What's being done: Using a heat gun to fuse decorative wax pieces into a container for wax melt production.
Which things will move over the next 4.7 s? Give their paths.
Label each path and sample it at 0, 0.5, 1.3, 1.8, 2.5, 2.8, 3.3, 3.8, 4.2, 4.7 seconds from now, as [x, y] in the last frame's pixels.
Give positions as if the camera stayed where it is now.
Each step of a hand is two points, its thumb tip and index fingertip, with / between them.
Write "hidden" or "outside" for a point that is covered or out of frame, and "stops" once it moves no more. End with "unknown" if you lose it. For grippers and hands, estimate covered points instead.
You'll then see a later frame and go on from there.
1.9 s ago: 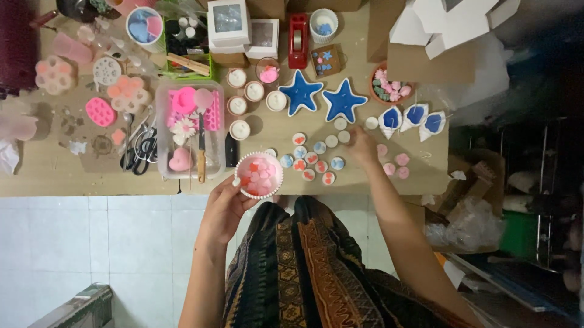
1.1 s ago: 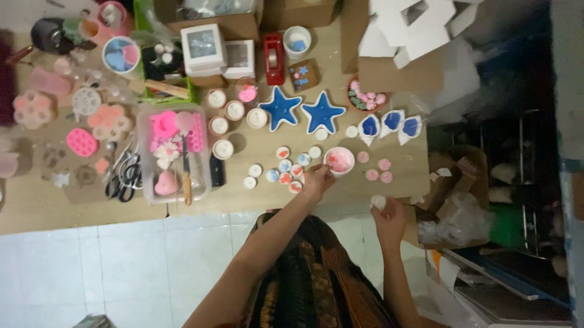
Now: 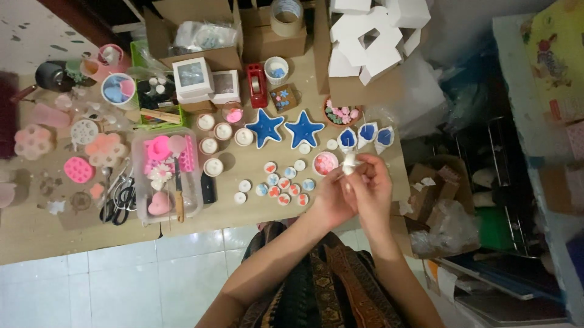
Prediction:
white tealight candle: [349, 162] [399, 173] [354, 175] [322, 207] [343, 190] [353, 169] stops
handful of pink wax hearts: hidden [342, 197] [328, 191] hidden hidden hidden [149, 226] [111, 181] [182, 206] [391, 275]
knife with wooden handle: [179, 190] [179, 190] [179, 190] [179, 190] [179, 190] [179, 190] [179, 190] [180, 166] [228, 219] [413, 300]
left hand: [342, 167]/[362, 166] [335, 168]/[376, 167] [329, 169]/[356, 163] [315, 199]/[325, 200] [316, 206]/[322, 212] [275, 212]/[283, 214] [146, 218]/[156, 215] [99, 184]/[114, 174] [202, 210]/[211, 198] [418, 290]/[429, 281]
right hand: [345, 175]/[355, 158] [393, 187]/[419, 163] [347, 212]/[352, 199] [347, 208]/[340, 201] [332, 195]/[340, 192] [293, 197]/[286, 191] [154, 201]/[146, 193] [176, 181]/[183, 173] [224, 238]/[238, 210] outside/[431, 292]

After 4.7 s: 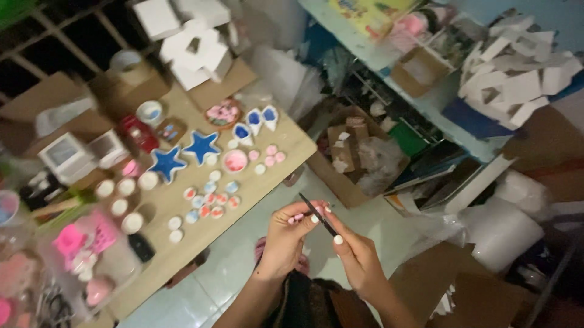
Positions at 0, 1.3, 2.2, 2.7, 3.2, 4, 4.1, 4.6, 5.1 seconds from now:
handful of pink wax hearts: [296, 219] hidden hidden hidden hidden hidden hidden hidden [435, 95]
knife with wooden handle: [327, 226] [434, 92] hidden hidden hidden hidden hidden [452, 88] [484, 90]
left hand: [317, 216]/[322, 204] [420, 96]/[421, 94] [426, 92]/[428, 94] [436, 84]/[437, 87] [437, 84]/[442, 83] [432, 88]/[437, 86] [429, 89]/[433, 88] [430, 92]/[433, 94] [434, 91]/[435, 93]
right hand: [337, 237]/[330, 211] [436, 100]/[429, 93] [449, 103]/[445, 91] [455, 102]/[459, 87] [451, 100]/[454, 85] [445, 104]/[447, 86] [445, 101]/[445, 86] [450, 105]/[444, 90] [469, 100]/[480, 84]

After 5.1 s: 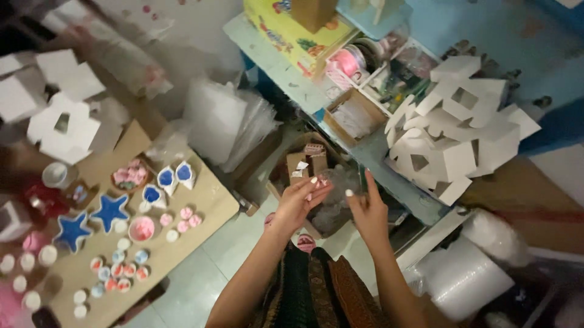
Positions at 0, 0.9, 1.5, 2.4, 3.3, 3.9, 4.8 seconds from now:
handful of pink wax hearts: [318, 185] [333, 205] [321, 226] outside outside outside outside
knife with wooden handle: [362, 190] [366, 188] [364, 195] [117, 316] outside stops
left hand: [313, 183]/[321, 178] [335, 193]/[342, 192] [323, 210]/[332, 207] outside outside outside outside
right hand: [352, 196]/[367, 172] [357, 191]/[360, 174] [349, 203]/[349, 199] [143, 323]/[133, 304] outside outside [200, 241]/[204, 239]

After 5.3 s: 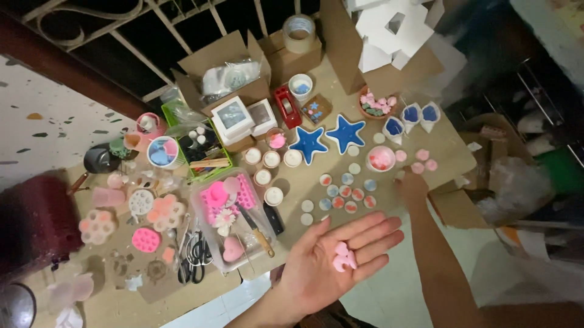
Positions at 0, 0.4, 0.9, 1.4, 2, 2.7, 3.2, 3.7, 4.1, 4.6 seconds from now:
white tealight candle: [401, 175] [426, 256] outside outside outside outside hidden hidden outside outside
handful of pink wax hearts: [343, 257] outside outside outside outside outside outside outside outside outside
left hand: [326, 218]/[381, 216] [349, 312]/[410, 311] outside outside outside outside outside outside outside outside
right hand: [385, 184]/[394, 172] [416, 260]/[436, 245] outside outside outside unknown

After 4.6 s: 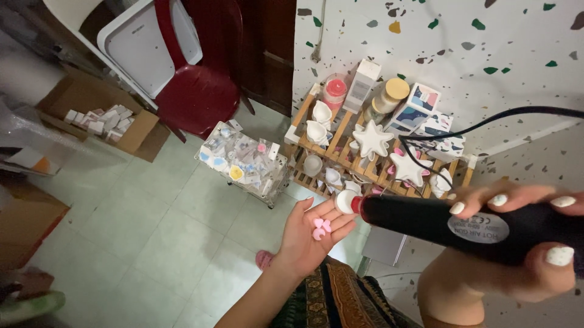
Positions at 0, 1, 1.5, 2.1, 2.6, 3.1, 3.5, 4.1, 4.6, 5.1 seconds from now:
black heat gun with red nozzle: [470, 227] [469, 221] [468, 219] [465, 215] [465, 205] [464, 204] [463, 203] [462, 199] [462, 197] [456, 193]
right hand: [463, 291]/[468, 277] [512, 237]/[520, 215] [513, 230]/[522, 206] [507, 223]/[518, 203] [508, 210]/[522, 191] [509, 208]/[520, 190] [504, 204]/[518, 188] [503, 198]/[515, 179] [501, 195]/[511, 182] [494, 185]/[508, 172]

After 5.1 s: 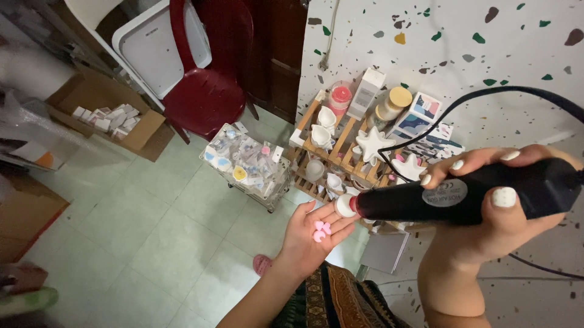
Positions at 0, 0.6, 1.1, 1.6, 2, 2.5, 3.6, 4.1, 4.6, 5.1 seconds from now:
black heat gun with red nozzle: [458, 198] [456, 193] [451, 190] [450, 190] [450, 191] [450, 190] [450, 190] [450, 189] [455, 209] [457, 215]
right hand: [492, 183]/[507, 172] [481, 177]/[496, 168] [480, 174]/[492, 162] stops

